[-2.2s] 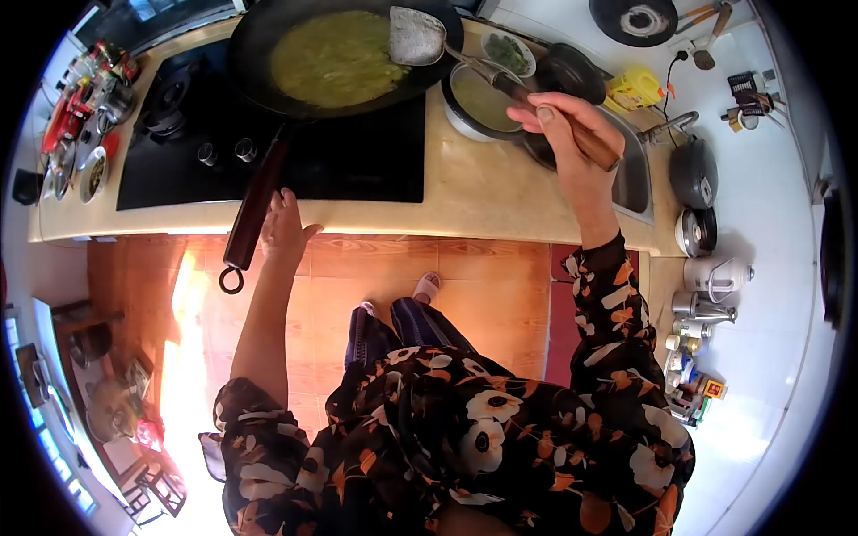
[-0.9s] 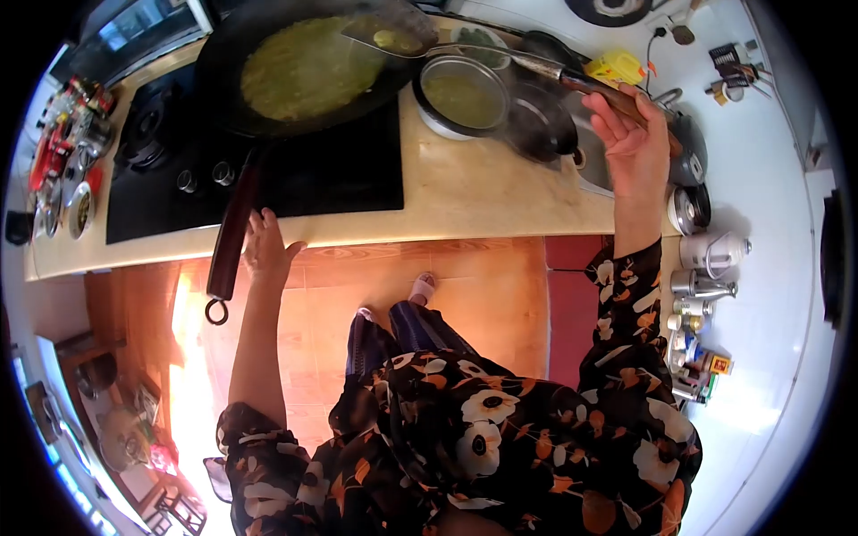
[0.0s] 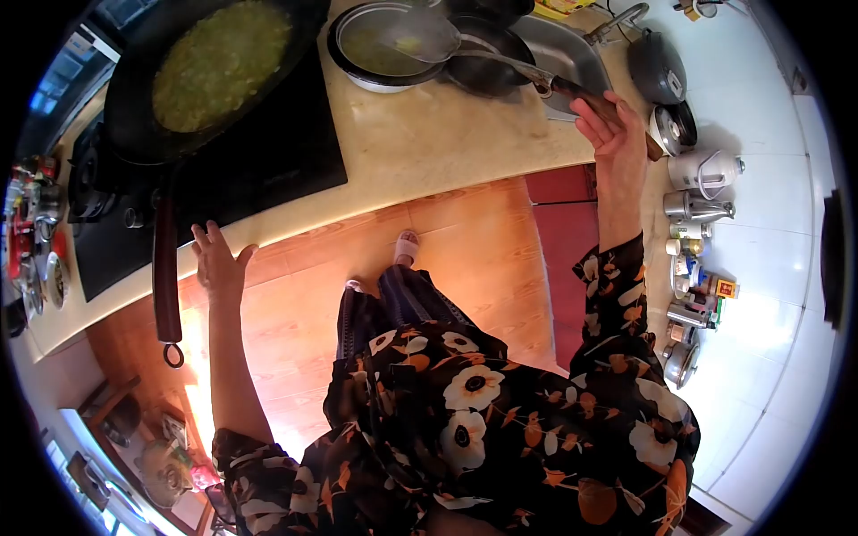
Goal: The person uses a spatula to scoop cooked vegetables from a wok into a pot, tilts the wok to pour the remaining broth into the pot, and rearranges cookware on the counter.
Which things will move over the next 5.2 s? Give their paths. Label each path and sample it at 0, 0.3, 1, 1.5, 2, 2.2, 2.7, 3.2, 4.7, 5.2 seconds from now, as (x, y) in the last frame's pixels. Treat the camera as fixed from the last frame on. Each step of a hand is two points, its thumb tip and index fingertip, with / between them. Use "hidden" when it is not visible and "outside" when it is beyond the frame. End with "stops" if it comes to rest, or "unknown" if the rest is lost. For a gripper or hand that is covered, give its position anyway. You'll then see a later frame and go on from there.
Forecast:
metal spatula with wooden handle: (530, 71) (530, 65) (548, 39) (529, 56) (524, 42) (520, 41) (507, 42) (498, 57) stops
right hand: (623, 104)/(604, 93) (626, 113)/(606, 98) (620, 134)/(607, 112) (611, 98)/(595, 87) (597, 70)/(584, 62) (593, 66)/(580, 57) (580, 57)/(565, 52) (578, 68)/(561, 64) (562, 82)/(546, 79) (570, 91)/(554, 85)

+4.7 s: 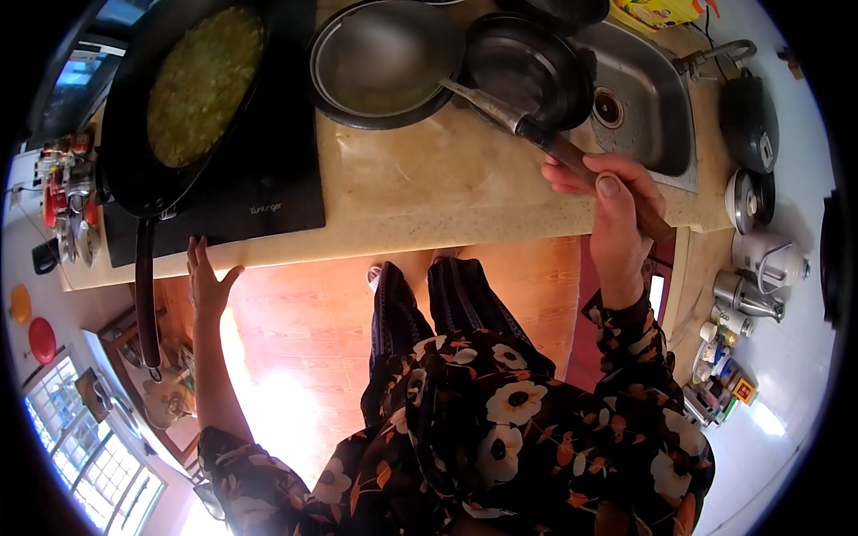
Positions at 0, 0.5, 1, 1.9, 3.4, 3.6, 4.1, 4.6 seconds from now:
metal spatula with wooden handle: (499, 111) (510, 113) (500, 124) (516, 117) (513, 126) (503, 129) (518, 131) (504, 126)
right hand: (607, 175)/(585, 158) (616, 192)/(596, 171) (583, 204)/(571, 185) (617, 188)/(598, 170) (605, 215)/(595, 192) (574, 218)/(571, 199) (589, 249)/(591, 220) (552, 231)/(559, 210)

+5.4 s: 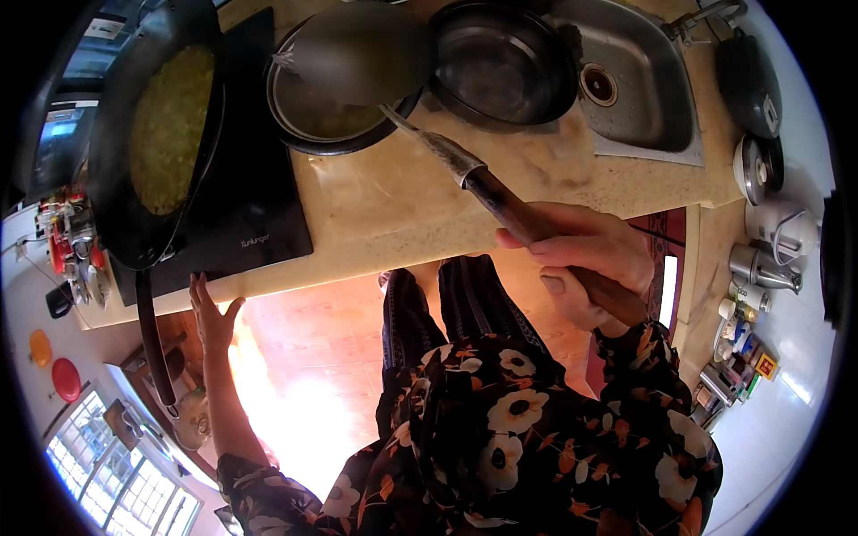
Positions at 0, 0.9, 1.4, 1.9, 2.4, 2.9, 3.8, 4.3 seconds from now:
metal spatula with wooden handle: (453, 157) (452, 146) (446, 150) (457, 148) (447, 147) (456, 149) (538, 111) (520, 131)
right hand: (538, 267)/(537, 247) (539, 256)/(536, 233) (534, 261)/(530, 236) (547, 259)/(540, 232) (537, 256)/(531, 230) (555, 251)/(549, 226) (704, 221)/(668, 183) (652, 251)/(630, 216)

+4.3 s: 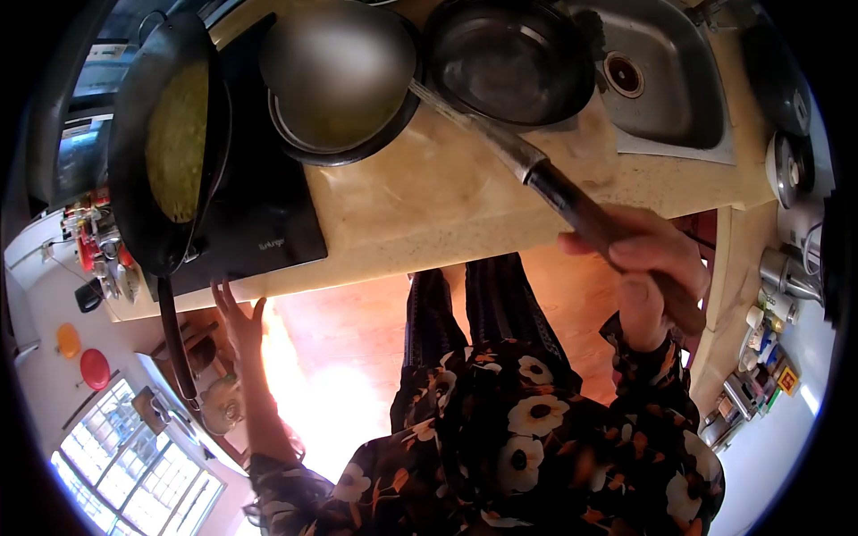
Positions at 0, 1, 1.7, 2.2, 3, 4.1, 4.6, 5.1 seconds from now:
metal spatula with wooden handle: (503, 145) (540, 138) (507, 91) (126, 230) (171, 221) (309, 299) (226, 372) (175, 278)
left hand: (260, 299)/(228, 279) (268, 185)/(283, 142) (246, 315)/(254, 285) (337, 387)/(335, 381) (358, 408)/(363, 410) (341, 403)/(342, 406) (323, 388)/(325, 386) (310, 386)/(307, 371)
right hand: (653, 288)/(632, 242) (657, 279)/(647, 241) (736, 295)/(715, 238) (150, 402)/(135, 360) (142, 337)/(151, 286) (384, 462)/(382, 425) (341, 470)/(311, 478) (243, 393)/(219, 396)

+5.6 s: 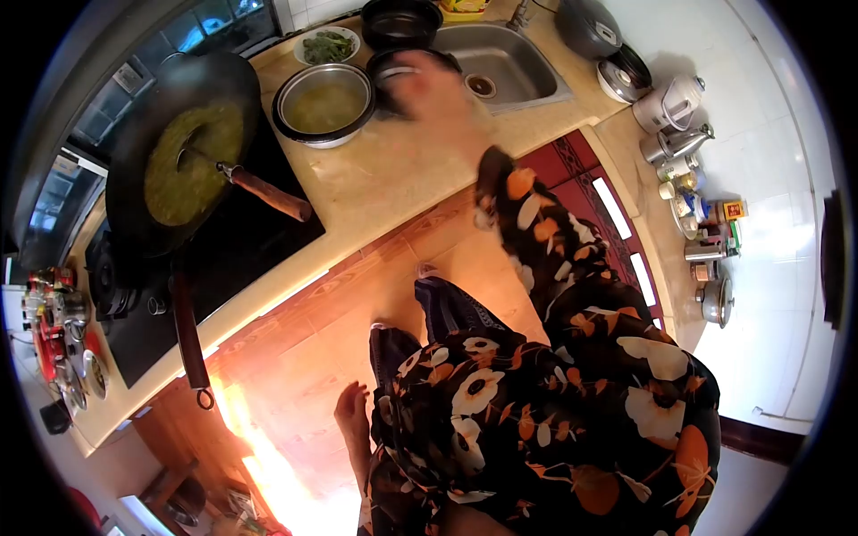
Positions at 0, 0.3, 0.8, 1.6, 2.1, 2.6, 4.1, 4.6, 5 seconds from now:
metal spatula with wooden handle: (231, 172) (231, 172) (231, 172) (231, 172) (231, 172) (231, 172) (215, 213) (134, 299) (117, 317)
dark round metal pot: (399, 80) (411, 83) (509, 36) (566, 47) (572, 69) stops
left hand: (361, 394)/(358, 384) (382, 398)/(378, 392) (421, 364)/(418, 362) (416, 346)/(411, 345) (404, 346)/(395, 342) (407, 229)/(440, 213) (314, 262)/(310, 248) (169, 377)/(181, 366) (132, 366)/(153, 368)
right hand: (397, 94)/(400, 78) (449, 87)/(451, 94) (543, 54)/(540, 25) (593, 66)/(597, 52) (585, 83)/(578, 84) (426, 161)/(409, 139) (306, 284)/(283, 213) (192, 348)/(189, 352) (174, 343)/(183, 357)

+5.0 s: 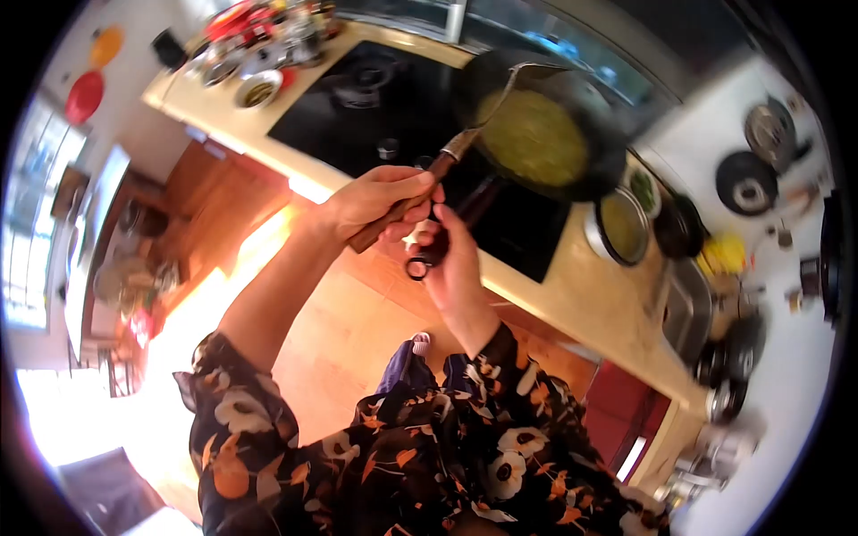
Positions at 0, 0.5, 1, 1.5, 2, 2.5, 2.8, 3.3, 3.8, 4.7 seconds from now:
metal spatula with wooden handle: (463, 141) (417, 142) (267, 128) (284, 127) (283, 134) stops
large black wok with long handle: (536, 127) (539, 124) (538, 124) (536, 128) (538, 131) (545, 134) (549, 139) (610, 204) (695, 308) (719, 355)
left hand: (428, 172)/(432, 199) (395, 171)/(398, 185) (286, 139)/(289, 152) (311, 140)/(301, 150) (481, 195)/(497, 234) (558, 251)/(560, 272) (577, 271)/(575, 291) (632, 370)/(623, 378) (684, 442)/(677, 447) (710, 449)/(702, 453)
right hand: (448, 208)/(434, 221) (444, 207)/(433, 205) (443, 207)/(432, 205) (453, 201)/(448, 203) (470, 216)/(477, 228) (539, 272)/(545, 284) (561, 292)/(566, 308) (616, 393)/(618, 408) (676, 458)/(672, 468) (706, 462)/(703, 470)

